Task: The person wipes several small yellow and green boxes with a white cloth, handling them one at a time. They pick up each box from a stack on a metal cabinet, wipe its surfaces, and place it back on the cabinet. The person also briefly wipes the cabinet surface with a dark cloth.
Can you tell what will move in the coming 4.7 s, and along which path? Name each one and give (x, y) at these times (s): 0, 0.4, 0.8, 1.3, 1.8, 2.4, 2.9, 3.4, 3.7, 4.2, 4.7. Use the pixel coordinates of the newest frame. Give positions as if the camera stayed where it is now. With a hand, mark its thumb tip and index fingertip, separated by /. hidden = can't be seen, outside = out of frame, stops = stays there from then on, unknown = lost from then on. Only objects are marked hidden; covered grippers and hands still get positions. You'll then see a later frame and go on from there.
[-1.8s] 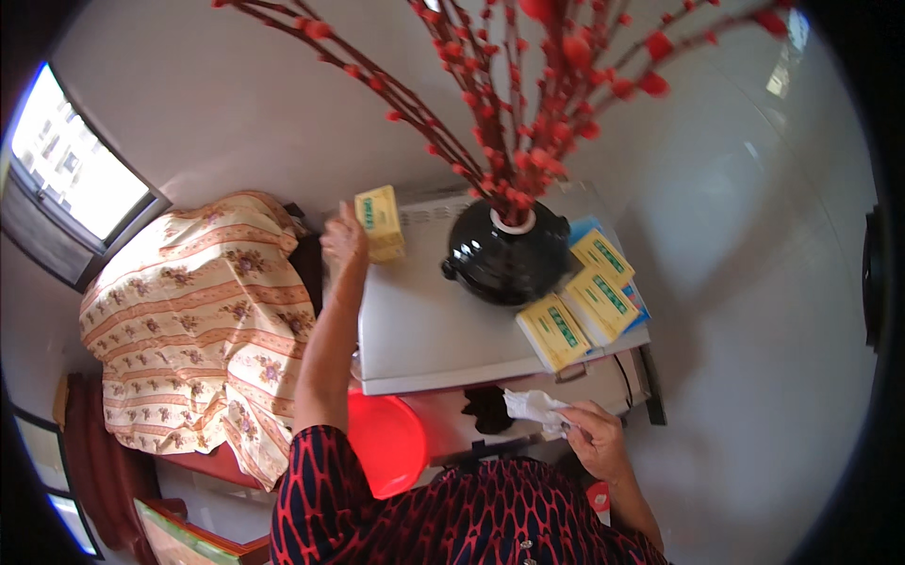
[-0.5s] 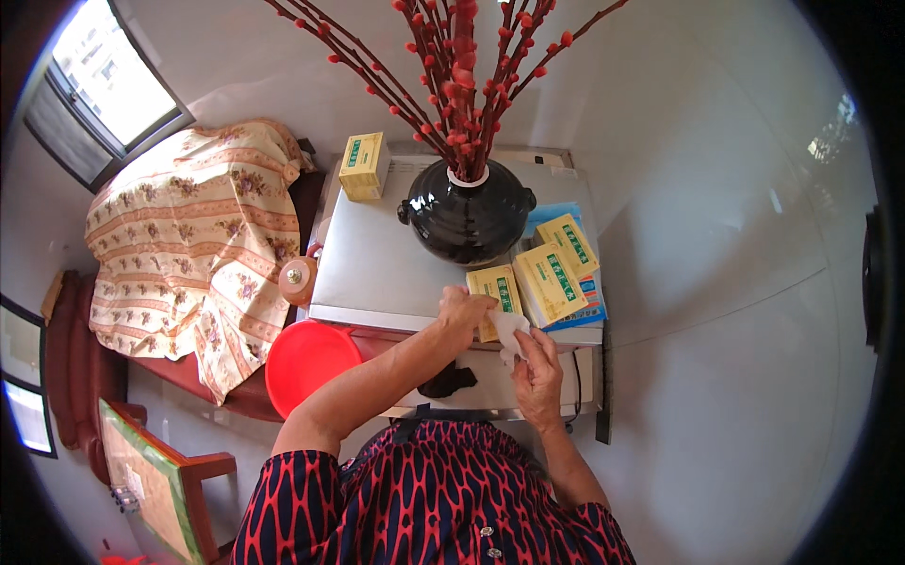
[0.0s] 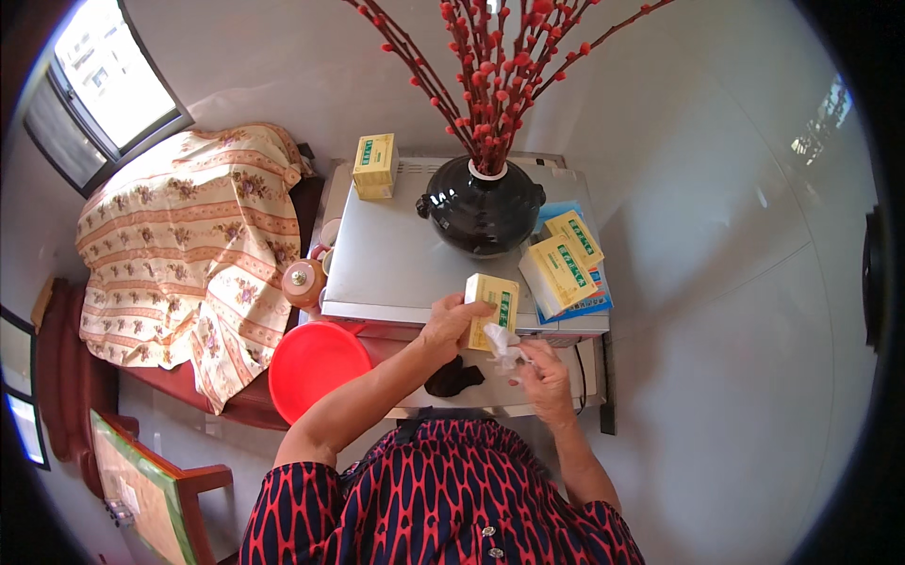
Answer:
white cloth: (503, 347) (412, 337) (338, 328) (319, 330) (331, 302) (318, 340) (361, 311) (302, 423) (288, 348) (271, 378) (274, 398)
yellow and green box: (491, 309) (434, 321) (364, 333) (352, 338) (310, 377) (331, 381) (322, 392) (308, 364) (314, 355) (289, 382) (266, 344)
left hand: (491, 309)/(488, 303) (413, 295)/(450, 299) (336, 301)/(376, 297) (327, 311)/(364, 302) (324, 386)/(336, 324) (353, 405)/(359, 349) (335, 397)/(351, 352) (284, 328)/(336, 328) (275, 330)/(323, 318) (277, 347)/(314, 339) (255, 320)/(289, 314)
right hand: (520, 362)/(515, 344) (451, 365)/(432, 333) (373, 369)/(349, 340) (346, 386)/(323, 356) (356, 312)/(345, 297) (361, 348)/(338, 331) (377, 348)/(368, 328) (346, 447)/(321, 439) (322, 392)/(293, 373) (317, 419)/(280, 400) (308, 430)/(284, 412)

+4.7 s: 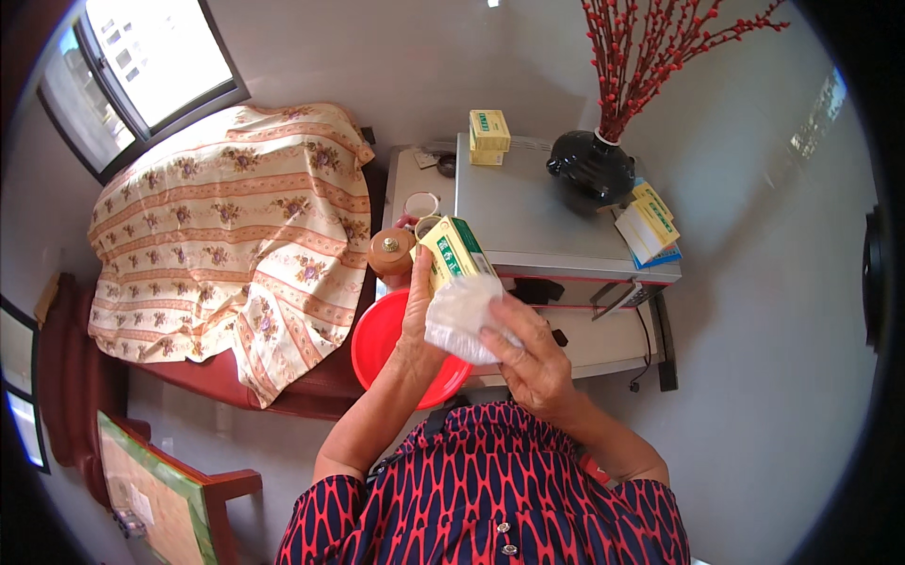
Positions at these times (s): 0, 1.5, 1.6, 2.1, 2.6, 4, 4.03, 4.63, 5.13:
white cloth: (464, 319) (511, 275) (525, 263) (479, 257) (488, 274) (525, 229) (520, 233) (538, 294) (552, 229)
yellow and green box: (455, 260) (499, 233) (497, 229) (498, 288) (487, 243) (492, 232) (491, 228) (500, 229) (503, 228)
left hand: (417, 248)/(459, 241) (457, 234)/(492, 227) (453, 228)/(489, 223) (459, 242)/(502, 237) (466, 244)/(498, 237) (467, 227)/(501, 220) (463, 225)/(497, 218) (468, 229)/(484, 216) (482, 229)/(493, 223)
right hand: (498, 352)/(488, 327) (524, 299)/(520, 272) (529, 295)/(536, 261) (508, 275)/(487, 245) (518, 283)/(505, 260) (534, 272)/(527, 241) (531, 280)/(523, 252) (537, 266)/(535, 241) (530, 274)/(541, 246)

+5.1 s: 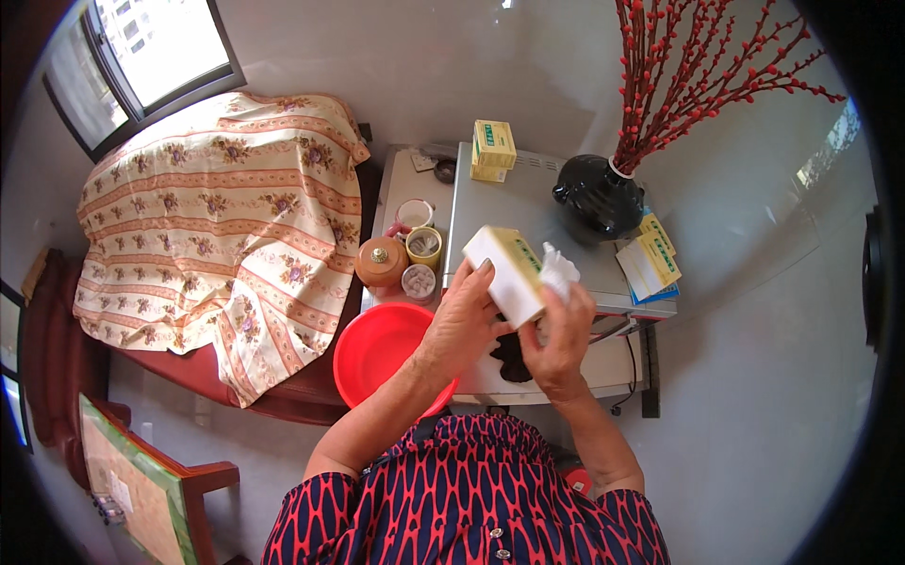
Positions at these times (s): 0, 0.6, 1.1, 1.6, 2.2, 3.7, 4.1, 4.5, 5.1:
white cloth: (557, 273) (528, 249) (552, 311) (596, 324) (603, 337) (640, 285) (532, 321) (509, 348) (502, 357)
yellow and green box: (506, 274) (483, 294) (473, 234) (498, 125) (491, 137) (497, 129) stops
yellow and green box: (649, 264) (649, 264) (649, 264) (649, 264) (649, 264) (607, 285) (546, 302) (490, 342) (493, 398)
left hand: (482, 266)/(494, 255) (464, 272)/(492, 262) (466, 228)/(473, 221) (492, 117)/(488, 128) (485, 127)/(478, 140) (577, 267)/(597, 255) (501, 291)/(544, 278) (457, 305)/(499, 288) (488, 374)/(504, 333)
right hand: (527, 316)/(544, 291) (534, 279)/(534, 235) (556, 326)/(557, 294) (605, 338)/(603, 314) (612, 350)/(613, 327) (610, 323)/(640, 280) (548, 358)/(533, 333) (518, 367)/(516, 344) (530, 359)/(506, 350)

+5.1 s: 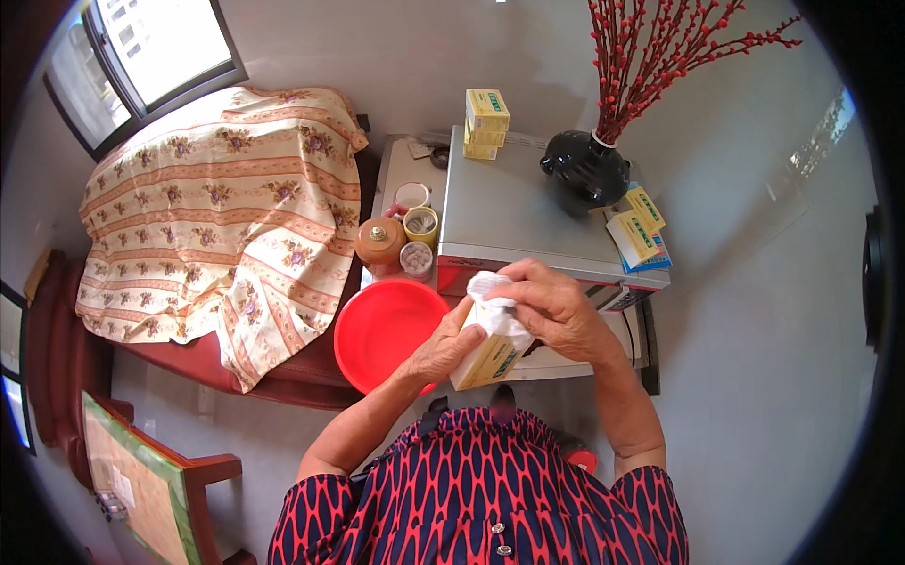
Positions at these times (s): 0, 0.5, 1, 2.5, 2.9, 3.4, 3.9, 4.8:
white cloth: (495, 305) (494, 298) (480, 275) (486, 278) (486, 251) (498, 273) (474, 354) (463, 300)
yellow and green box: (488, 352) (482, 351) (475, 337) (449, 291) (437, 264) (449, 291) (434, 299) (425, 289)
left hand: (482, 324)/(498, 292) (467, 328)/(495, 308) (442, 284)/(497, 287) (429, 267)/(459, 263) (404, 249)/(446, 235) (415, 261)/(462, 265) (403, 282)/(440, 254) (383, 260)/(426, 250)
right hand: (522, 308)/(498, 297) (527, 319)/(506, 305) (474, 323)/(470, 299) (502, 325)/(486, 290) (472, 312)/(471, 274) (519, 307)/(515, 272) (481, 339)/(465, 340) (466, 328)/(454, 310)

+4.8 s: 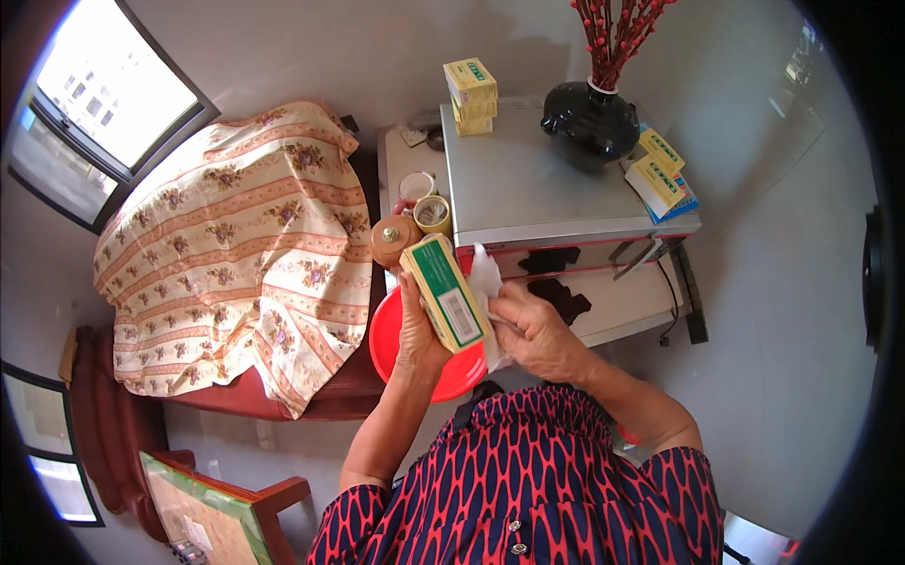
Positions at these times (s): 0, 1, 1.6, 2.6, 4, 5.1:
white cloth: (488, 297) (641, 318) (668, 308) (693, 296) (709, 296) (639, 246)
yellow and green box: (445, 292) (473, 138) (464, 142) (461, 166) (485, 137) (485, 137)
yellow and green box: (655, 184) (655, 184) (655, 184) (655, 184) (658, 185) (626, 244)
left hand: (394, 274)/(438, 249) (461, 136)/(445, 142) (444, 137)/(429, 149) (454, 163)/(435, 169) (660, 219)/(645, 159) (638, 282)/(597, 203)
right hand: (498, 326)/(481, 309) (656, 319)/(656, 319) (682, 314)/(674, 308) (706, 297)/(695, 287) (724, 292)/(711, 285) (635, 253)/(640, 217)

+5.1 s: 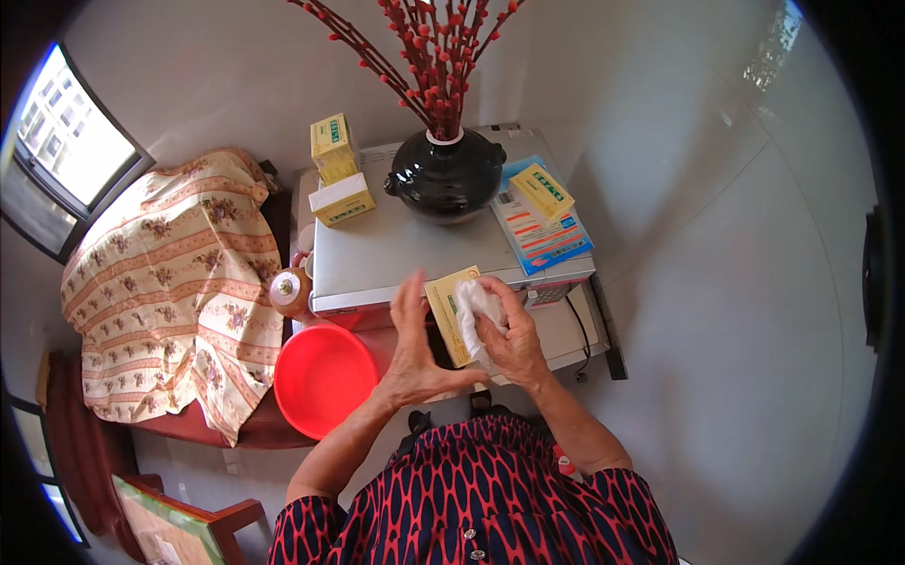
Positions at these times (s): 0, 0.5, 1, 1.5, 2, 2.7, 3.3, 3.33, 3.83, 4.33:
white cloth: (478, 314) (391, 339) (367, 351) (361, 369) (331, 401) (329, 360) (292, 365) (291, 371) (318, 381) (337, 378)
yellow and green box: (458, 314) (373, 343) (346, 389) (336, 397) (344, 375) (337, 372) (314, 383) (311, 381) (318, 415) (293, 412)
left hand: (472, 353)/(422, 274) (381, 364)/(387, 323) (362, 419)/(355, 360) (346, 425)/(342, 368) (364, 412)/(352, 356) (308, 355)/(345, 336) (282, 357)/(323, 348) (280, 356)/(322, 348) (302, 407)/(326, 366) (258, 391)/(314, 371)
right hand: (472, 321)/(482, 281) (410, 339)/(403, 310) (365, 345)/(354, 325) (374, 368)/(348, 351) (348, 410)/(318, 397) (346, 373)/(319, 352) (314, 370)/(279, 350) (310, 380)/(274, 365) (334, 379)/(298, 365) (347, 372)/(323, 351)

